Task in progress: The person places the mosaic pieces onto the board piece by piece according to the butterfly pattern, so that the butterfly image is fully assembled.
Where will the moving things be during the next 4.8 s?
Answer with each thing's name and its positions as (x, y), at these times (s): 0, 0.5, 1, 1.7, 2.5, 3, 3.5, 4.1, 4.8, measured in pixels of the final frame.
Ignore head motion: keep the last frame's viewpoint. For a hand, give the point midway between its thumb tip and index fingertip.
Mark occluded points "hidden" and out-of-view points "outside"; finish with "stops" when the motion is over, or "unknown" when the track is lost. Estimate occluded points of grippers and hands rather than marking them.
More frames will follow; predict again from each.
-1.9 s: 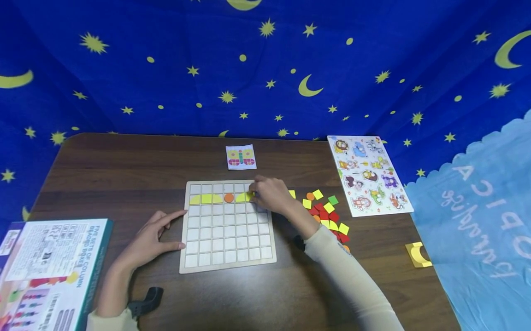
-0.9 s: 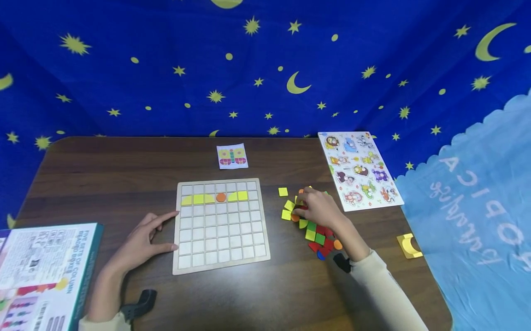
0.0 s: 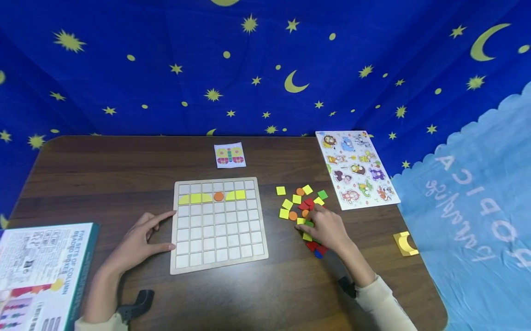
yellow triangle tile: (300, 221) (299, 220) (299, 218) (271, 203) (250, 193) stops
right hand: (301, 227) (300, 224) (296, 221) (268, 203) (245, 194) (246, 195) (253, 196) (277, 212) (279, 214)

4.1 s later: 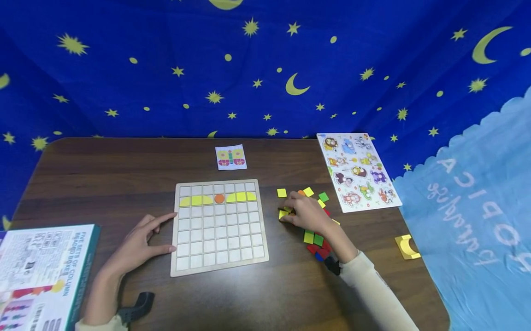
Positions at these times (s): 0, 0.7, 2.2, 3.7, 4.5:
yellow square tile: (283, 214) (280, 215) (193, 212) (185, 211) (185, 211)
right hand: (278, 214) (280, 216) (193, 214) (240, 210) (288, 219)

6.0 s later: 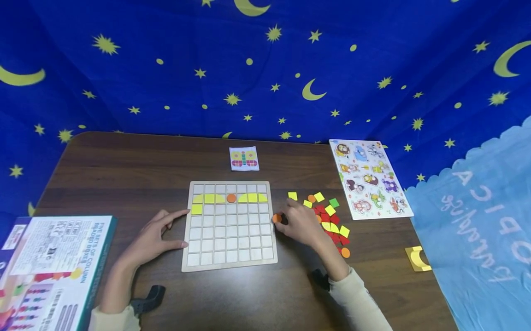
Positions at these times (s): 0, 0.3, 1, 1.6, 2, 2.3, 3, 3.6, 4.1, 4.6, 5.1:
orange round tile: (277, 219) (253, 217) (217, 213) (207, 210) stops
yellow square tile: (299, 210) (299, 210) (299, 210) (299, 210) (299, 210) (299, 210) (299, 210) (296, 212) (271, 210) (238, 210) (220, 208)
right hand: (275, 220) (251, 218) (217, 214) (208, 210) (220, 207) (252, 206) (295, 213) (295, 215) (267, 210) (235, 212) (221, 211)

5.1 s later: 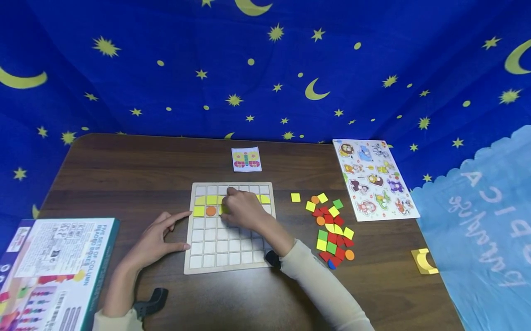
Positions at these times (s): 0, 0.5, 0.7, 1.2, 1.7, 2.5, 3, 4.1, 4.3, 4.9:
green square tile: (338, 204) (338, 204) (338, 204) (338, 204) (338, 204) (339, 204) (326, 200) (238, 209) stops
right hand: (223, 212) (221, 209) (225, 209) (278, 196) (320, 197) (341, 210) (324, 204) (236, 210) (232, 211) (237, 209)

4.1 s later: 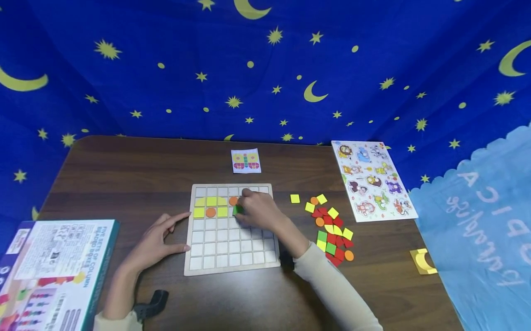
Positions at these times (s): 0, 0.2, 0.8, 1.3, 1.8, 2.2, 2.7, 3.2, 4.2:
yellow square tile: (295, 199) (295, 199) (295, 199) (295, 199) (296, 199) (293, 201) (265, 206) (246, 210) (245, 211)
right hand: (236, 211) (232, 212) (237, 210) (280, 199) (296, 202) (293, 203) (265, 207) (246, 212) (252, 212)

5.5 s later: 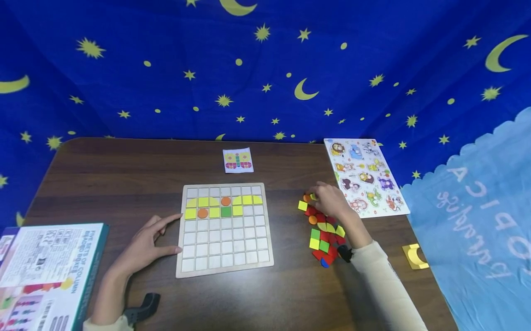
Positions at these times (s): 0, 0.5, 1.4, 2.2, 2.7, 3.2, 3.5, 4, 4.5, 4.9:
orange round tile: (306, 198) (308, 196) (260, 205) (246, 209) stops
yellow square tile: (314, 197) (314, 197) (314, 197) (314, 197) (314, 197) (314, 197) (314, 197) (316, 196) (315, 195) (294, 201)
right hand: (305, 199) (307, 199) (259, 207) (245, 209) (254, 208) (301, 198) (313, 199) (316, 201) (315, 200) (295, 204)

